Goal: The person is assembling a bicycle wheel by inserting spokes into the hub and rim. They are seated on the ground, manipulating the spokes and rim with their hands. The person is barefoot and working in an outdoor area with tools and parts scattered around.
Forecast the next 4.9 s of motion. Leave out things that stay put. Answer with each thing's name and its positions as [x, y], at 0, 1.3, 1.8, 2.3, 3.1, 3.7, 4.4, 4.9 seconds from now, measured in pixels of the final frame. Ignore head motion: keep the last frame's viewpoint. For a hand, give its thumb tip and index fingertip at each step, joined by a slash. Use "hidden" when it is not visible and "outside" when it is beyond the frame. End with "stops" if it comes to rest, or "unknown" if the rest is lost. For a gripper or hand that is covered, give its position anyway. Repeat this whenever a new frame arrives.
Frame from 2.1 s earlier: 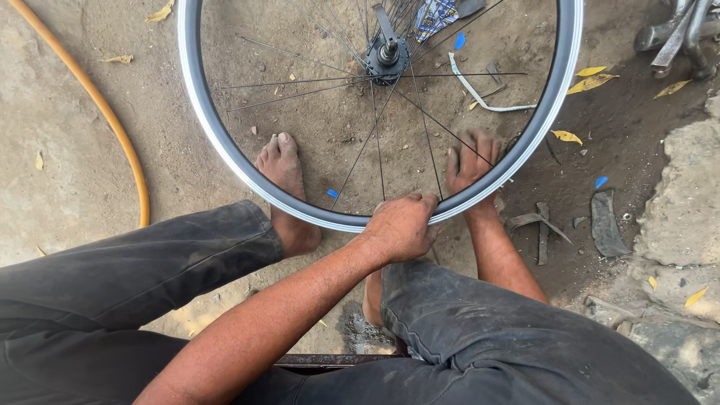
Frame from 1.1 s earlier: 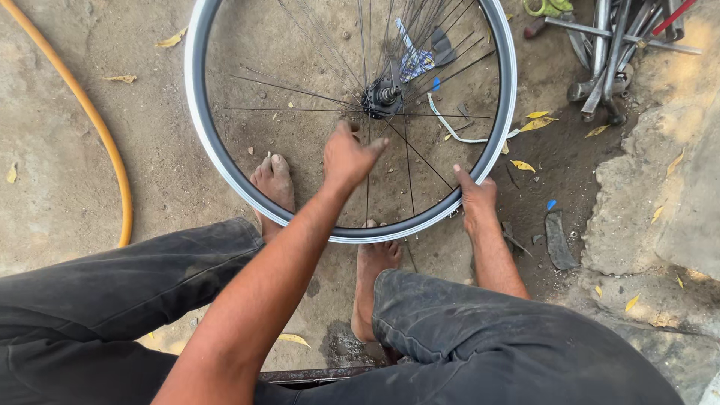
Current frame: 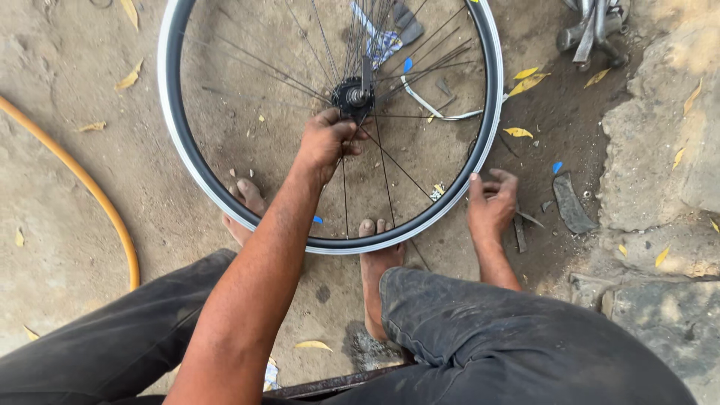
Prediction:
bicycle wheel with black and silver rim, hub and spokes: [338, 88] [342, 85] [341, 88] [337, 86] [323, 96] [327, 95] [325, 91] [341, 96]
left hand: [352, 123]/[355, 114] [355, 111]/[352, 107] [351, 109]/[347, 109] [337, 117]/[320, 121] [420, 122]/[420, 129] [416, 117]/[419, 126] [409, 123]/[411, 137] [395, 156]/[388, 171]
right hand: [474, 176]/[492, 174] [408, 76]/[407, 63] [421, 108]/[428, 101] [435, 116]/[436, 102] [487, 97]/[495, 98] [481, 101]/[484, 114] [480, 132]/[475, 143] [444, 214]/[431, 226]

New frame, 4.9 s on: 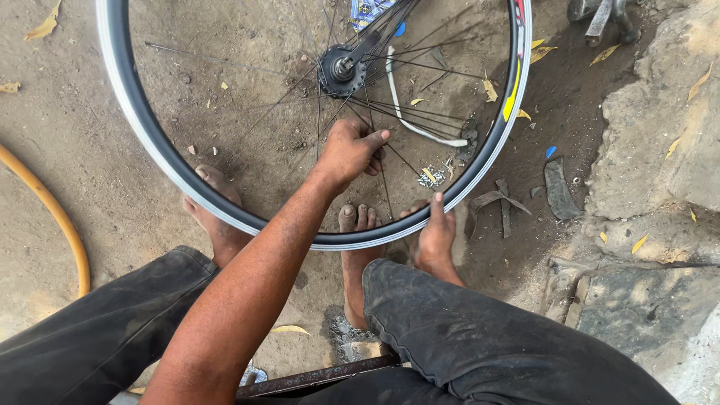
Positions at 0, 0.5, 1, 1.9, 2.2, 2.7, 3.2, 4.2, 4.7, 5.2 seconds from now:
bicycle wheel with black and silver rim, hub and spokes: [321, 56] [324, 58] [338, 55] [336, 56] [330, 56] [333, 56] [326, 71] [331, 88] [335, 88] [338, 97]
white plastic strip: [401, 119] [401, 119] [401, 119] [437, 133] [557, 162] stops
left hand: [387, 133]/[380, 150] [390, 150]/[385, 158] [403, 157]/[406, 167] [400, 155]/[403, 167] [396, 158]/[399, 167] [398, 163]/[399, 166] [398, 169]/[389, 177] [370, 187]/[369, 190] [356, 200]/[354, 197] [344, 212]/[346, 202]
right hand: [439, 194]/[425, 206] [407, 218]/[406, 210] [415, 169]/[428, 153] [453, 195]/[456, 188] [508, 190]/[519, 181] [425, 214]/[434, 198] [451, 212]/[430, 201] [421, 208]/[435, 212] [385, 202]/[385, 201] [389, 198]/[389, 199]

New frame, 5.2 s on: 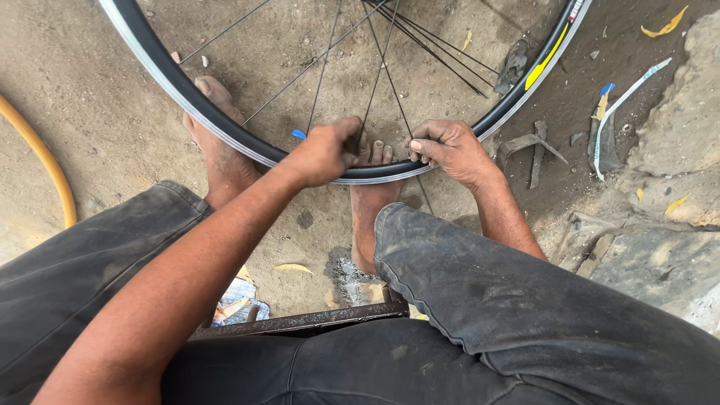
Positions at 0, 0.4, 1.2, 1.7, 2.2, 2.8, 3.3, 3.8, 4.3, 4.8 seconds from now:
bicycle wheel with black and silver rim, hub and spokes: [360, 11] [364, 16] outside outside outside outside outside outside outside outside
left hand: [355, 157]/[358, 145] [359, 154]/[354, 147] [362, 105]/[365, 98] [387, 106]/[378, 113] [399, 72]/[394, 91] [395, 66]/[394, 84] [398, 54]/[404, 68] [415, 33]/[434, 44] [405, 55]/[403, 66] [377, 130]/[370, 135]
right hand: [409, 143]/[407, 145] [411, 139]/[409, 139] [407, 138]/[406, 136] [405, 142]/[407, 138] [513, 99]/[525, 104] [506, 96]/[520, 109] [500, 113]/[512, 123] [497, 118]/[498, 127] [497, 116]/[492, 129] [517, 112]/[505, 135]

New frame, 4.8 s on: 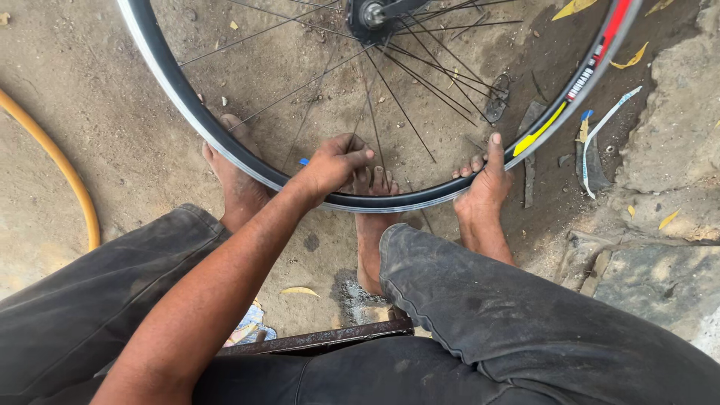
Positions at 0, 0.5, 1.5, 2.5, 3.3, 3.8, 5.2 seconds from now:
bicycle wheel with black and silver rim, hub and spokes: [371, 16] [372, 21] [362, 35] [365, 51] [365, 59] stops
left hand: [372, 153]/[366, 158] [385, 145]/[368, 162] [359, 174]/[351, 171] [357, 169]/[353, 165] [359, 164]/[355, 164] [346, 155]/[348, 163] [342, 161]/[340, 163]
right hand: [497, 134]/[489, 155] [492, 141]/[485, 161] [431, 167]/[439, 155] [380, 175]/[384, 170] [387, 171]/[389, 169] [388, 173]/[391, 171] [379, 176]/[385, 174]

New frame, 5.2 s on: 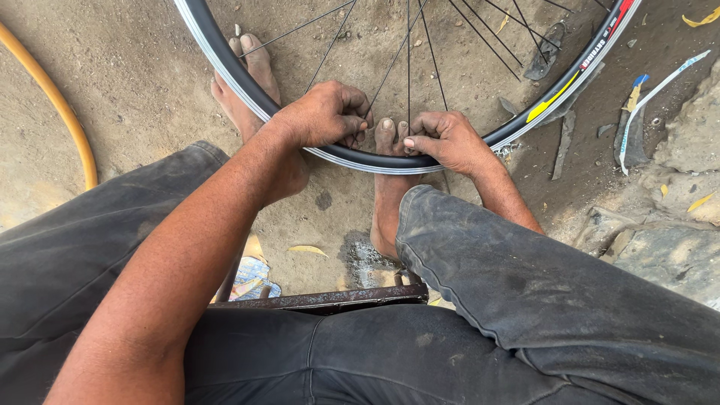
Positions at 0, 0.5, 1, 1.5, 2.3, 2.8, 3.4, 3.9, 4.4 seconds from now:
bicycle wheel with black and silver rim, hub and spokes: [403, 9] [402, 11] [400, 10] [400, 1] outside outside outside outside outside
left hand: [366, 124]/[363, 126] [363, 124]/[358, 126] [413, 99]/[403, 99] [405, 110]/[398, 108] [415, 121]/[409, 121] stops
right hand: [405, 144]/[411, 143] [405, 144]/[414, 143] [402, 146]/[417, 147] [517, 114]/[536, 125] [593, 99]/[555, 124] [588, 113]/[552, 134] stops

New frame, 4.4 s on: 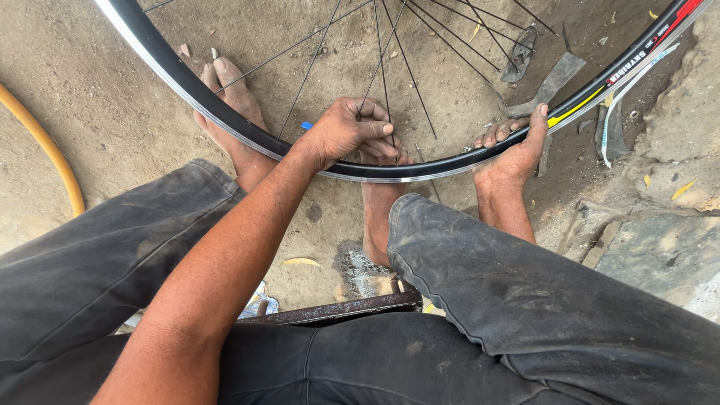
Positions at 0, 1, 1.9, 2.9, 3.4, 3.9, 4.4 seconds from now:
bicycle wheel with black and silver rim, hub and spokes: [382, 9] [387, 5] outside [375, 1] outside outside outside
left hand: [391, 126]/[389, 129] [390, 108]/[382, 106] [388, 113]/[382, 123] [385, 115]/[384, 115] [390, 114]/[380, 117] [388, 90]/[381, 104] [391, 91]/[384, 106]
right hand: [551, 110]/[520, 131] [546, 85]/[517, 113] [575, 104]/[520, 117] [569, 109]/[519, 121] [556, 77]/[518, 102] [564, 93]/[522, 116] [561, 73]/[523, 104]

